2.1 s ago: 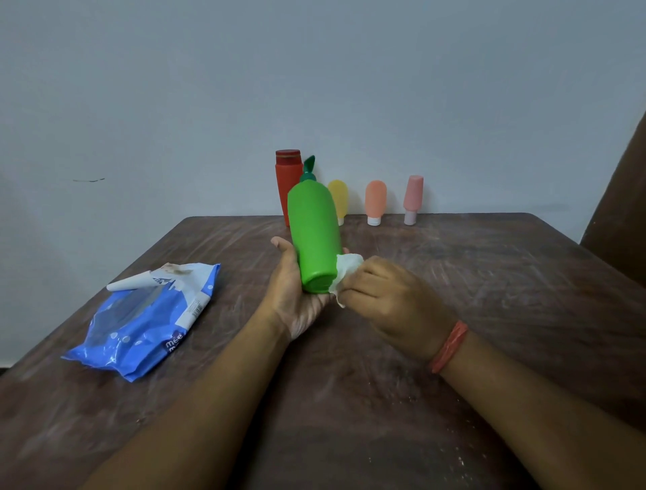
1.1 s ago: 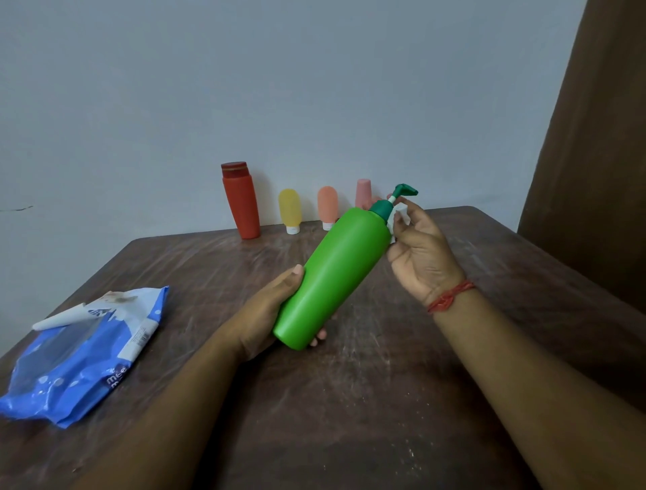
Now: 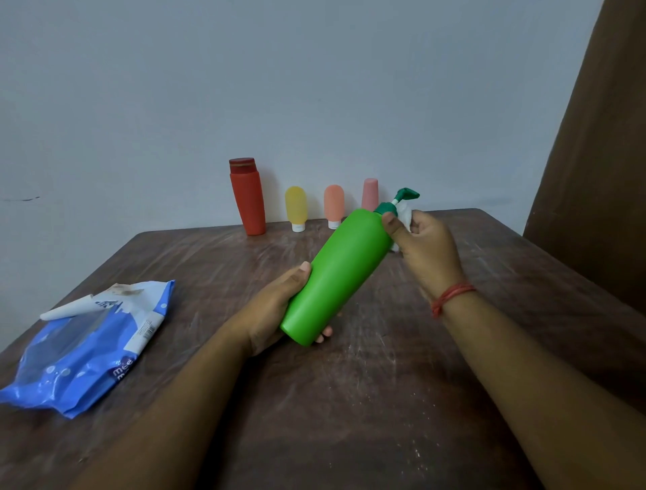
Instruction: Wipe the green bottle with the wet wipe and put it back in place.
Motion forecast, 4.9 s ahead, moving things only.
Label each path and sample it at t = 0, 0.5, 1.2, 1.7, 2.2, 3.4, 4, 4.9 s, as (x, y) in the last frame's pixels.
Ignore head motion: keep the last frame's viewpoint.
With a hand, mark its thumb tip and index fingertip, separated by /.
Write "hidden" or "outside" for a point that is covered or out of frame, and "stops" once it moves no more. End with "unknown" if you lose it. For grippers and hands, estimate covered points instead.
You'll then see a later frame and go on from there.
green pump bottle: (341, 271) (343, 271) (317, 249) (311, 237) (309, 239) (310, 231) (375, 202) (419, 172)
white wet wipe: (403, 218) (395, 224) (351, 277) (349, 264) (350, 283) (391, 259) (452, 237) (477, 222)
left hand: (312, 266)/(330, 277) (313, 267)/(331, 275) (278, 254)/(318, 266) (284, 261)/(306, 257) (282, 294)/(298, 272) (337, 290)/(294, 277) (390, 255)/(355, 237) (430, 215)/(399, 203)
right hand: (383, 213)/(387, 232) (407, 227)/(388, 205) (349, 252)/(346, 250) (328, 270)/(338, 247) (339, 270)/(340, 263) (392, 243)/(393, 240) (454, 225)/(455, 224) (482, 208)/(485, 207)

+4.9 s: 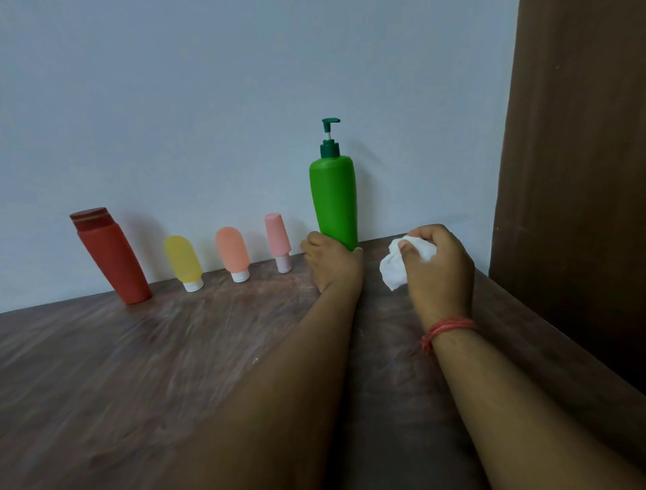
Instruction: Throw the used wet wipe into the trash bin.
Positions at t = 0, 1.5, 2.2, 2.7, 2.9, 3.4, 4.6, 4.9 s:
white wet wipe: (401, 261) (291, 313) (121, 426) (184, 333) (197, 307) (152, 250) outside outside
left hand: (359, 249)/(318, 239) (270, 305)/(273, 301) (94, 426)/(92, 404) (161, 322)/(162, 313) (179, 302)/(179, 290) (136, 240)/(140, 250) outside outside
right hand: (405, 241)/(408, 240) (295, 303)/(292, 291) (149, 394)/(138, 388) (199, 314)/(195, 315) (209, 295)/(209, 292) (166, 245)/(163, 236) outside outside

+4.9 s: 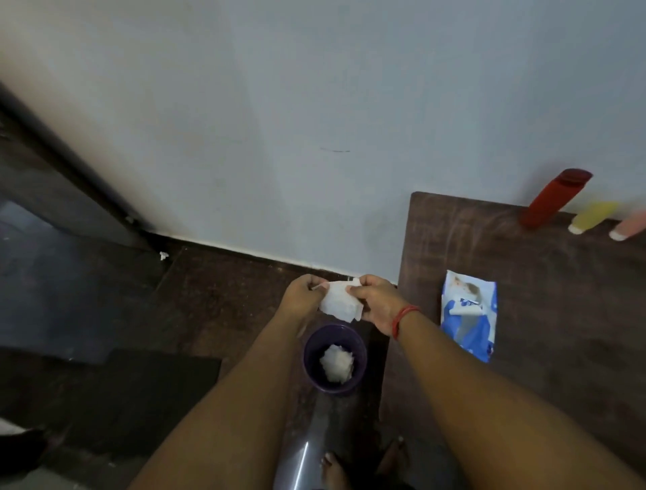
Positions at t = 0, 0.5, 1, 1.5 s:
white wet wipe: (342, 300) (299, 316) (305, 337) (329, 352)
left hand: (325, 285)/(328, 290) (284, 300)/(287, 304) (293, 329)/(290, 321) (317, 347)/(317, 338)
right hand: (347, 292)/(349, 289) (302, 307)/(307, 304) (326, 342)/(327, 336) (338, 357)/(340, 349)

